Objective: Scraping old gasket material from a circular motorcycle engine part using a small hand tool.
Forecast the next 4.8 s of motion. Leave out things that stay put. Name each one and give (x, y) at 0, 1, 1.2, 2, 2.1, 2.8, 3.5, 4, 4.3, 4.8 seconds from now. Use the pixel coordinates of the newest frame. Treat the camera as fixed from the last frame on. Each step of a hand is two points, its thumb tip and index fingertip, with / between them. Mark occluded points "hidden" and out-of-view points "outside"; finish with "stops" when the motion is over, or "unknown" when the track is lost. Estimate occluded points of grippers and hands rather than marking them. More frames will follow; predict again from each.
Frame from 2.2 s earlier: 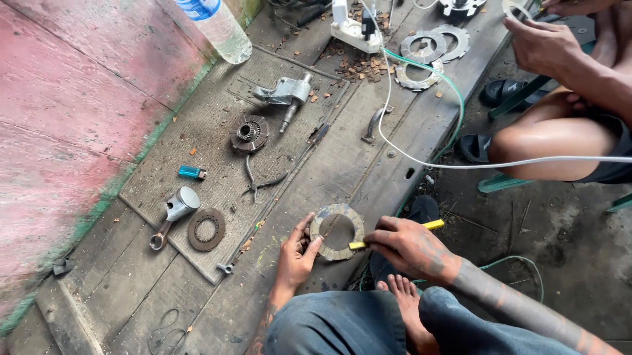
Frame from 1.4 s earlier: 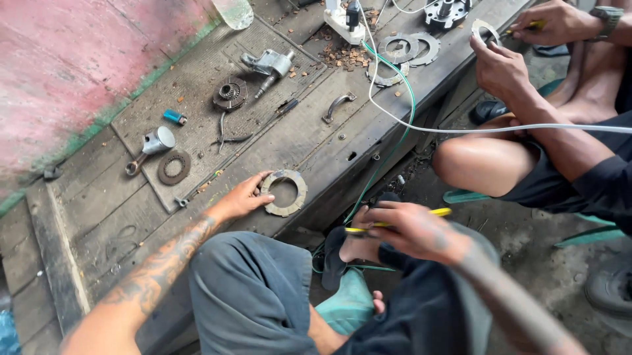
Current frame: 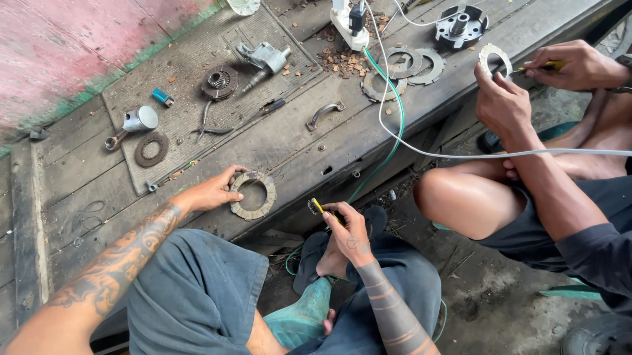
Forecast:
yellow utility knife: (328, 213) (316, 212) (299, 217) (278, 208) (284, 214) (282, 228) (291, 230) (290, 223) (301, 227) (293, 215)
right hand: (325, 212)/(322, 207) (320, 216)/(311, 208) (287, 215)/(278, 204) (268, 209)/(256, 201) (272, 216)/(260, 210) (271, 231)/(263, 227) (276, 231)/(269, 227) (275, 230)/(269, 221) (282, 231)/(279, 222) (277, 223)/(273, 219)

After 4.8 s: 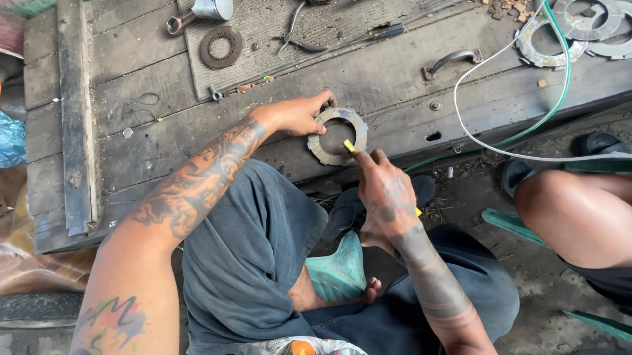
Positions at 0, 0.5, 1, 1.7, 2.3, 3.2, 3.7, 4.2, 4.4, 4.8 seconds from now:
yellow utility knife: (381, 177) (383, 182) (382, 178) (385, 137) (391, 149) (379, 154) (389, 150) (400, 149) (390, 151) (388, 153)
left hand: (324, 135)/(331, 109) (322, 134)/(329, 110) (322, 133)/(329, 109) (320, 121)/(343, 104) (327, 113)/(351, 101) (337, 117)/(352, 108) (334, 118)/(354, 107) (333, 118)/(352, 108) (335, 117)/(355, 108) (338, 120)/(354, 117)
right hand: (360, 181)/(357, 175) (368, 170)/(362, 162) (370, 178)/(357, 159) (356, 146)/(353, 139) (363, 153)/(364, 148) (359, 156)/(355, 152) (363, 150)/(367, 152) (369, 149)/(373, 151) (363, 155)/(365, 153) (360, 155)/(357, 151)

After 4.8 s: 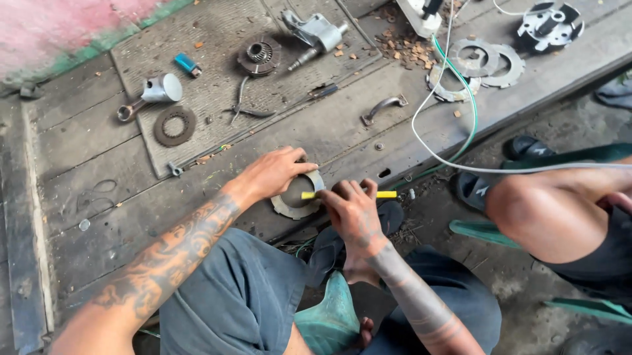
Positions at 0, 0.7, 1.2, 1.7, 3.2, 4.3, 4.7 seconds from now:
yellow utility knife: (348, 195) (331, 208) (357, 192) (334, 203) (355, 187) (331, 181) (340, 180)
left hand: (297, 173)/(311, 168) (298, 172)/(309, 174) (298, 172)/(310, 173) (296, 175)/(309, 170) (290, 172)/(295, 159) (284, 177)/(283, 157) (283, 178)/(286, 160)
right hand: (323, 202)/(320, 199) (312, 215)/(310, 209) (326, 201)/(324, 194) (313, 211)/(311, 206) (326, 200)/(325, 194) (323, 205)/(304, 194) (324, 180)/(316, 163)

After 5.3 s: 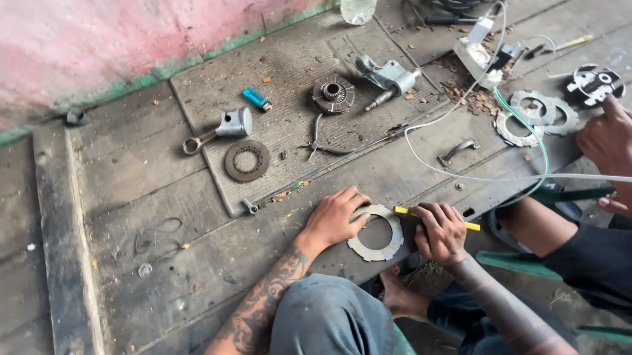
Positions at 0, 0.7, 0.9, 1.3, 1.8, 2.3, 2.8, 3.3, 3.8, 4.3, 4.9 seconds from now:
yellow utility knife: (436, 219) (440, 219) (438, 218) (435, 219) (435, 219) (436, 221) (435, 214) (432, 217) (423, 220) (423, 217) (424, 223)
left hand: (368, 217)/(370, 201) (368, 205)/(365, 203) (371, 207)/(364, 207) (367, 206)/(362, 210) (366, 204)/(360, 210) (374, 255)/(376, 190) (374, 263)/(381, 197) (375, 262)/(382, 206) stops
right hand: (417, 226)/(412, 208) (416, 228)/(417, 210) (414, 229)/(415, 209) (412, 231)/(414, 209) (410, 231)/(414, 209) (402, 222)/(411, 217) (400, 219)/(407, 218) (402, 222)/(406, 218) (398, 227)/(402, 224) (398, 228)/(402, 224) (405, 237)/(401, 230)

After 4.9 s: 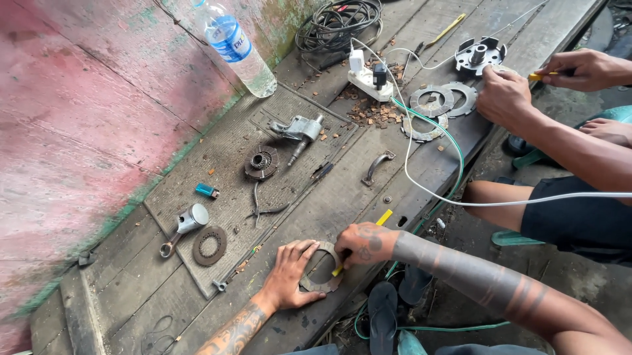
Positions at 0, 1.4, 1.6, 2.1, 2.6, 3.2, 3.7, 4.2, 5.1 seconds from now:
yellow utility knife: (361, 244) (356, 253) (359, 251) (362, 230) (365, 238) (363, 237) (363, 255) (361, 263) (367, 246)
right hand: (347, 263)/(344, 257) (340, 272)/(340, 267) (340, 268)/(343, 262) (342, 255)/(342, 251) (342, 265)/(346, 258) (341, 267)/(345, 261) (341, 277)/(342, 272) (341, 280)/(342, 274) (345, 269)/(346, 264)

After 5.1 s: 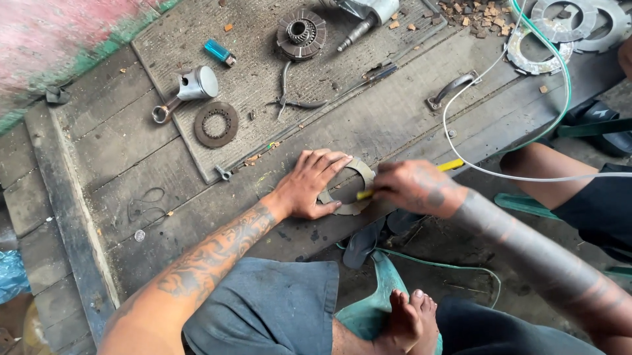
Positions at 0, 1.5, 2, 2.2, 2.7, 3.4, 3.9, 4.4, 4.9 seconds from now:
yellow utility knife: (410, 179) (409, 160) (405, 160) (404, 162) (412, 165) (413, 177) (412, 182) (416, 182) (416, 195)
right hand: (375, 197)/(376, 191) (369, 171)/(373, 166) (370, 167)/(375, 164) (370, 168)/(376, 164) (375, 173)/(381, 171) (374, 194)/(379, 191) (375, 193)/(380, 190) (376, 191)/(380, 190) (378, 199)/(375, 192)

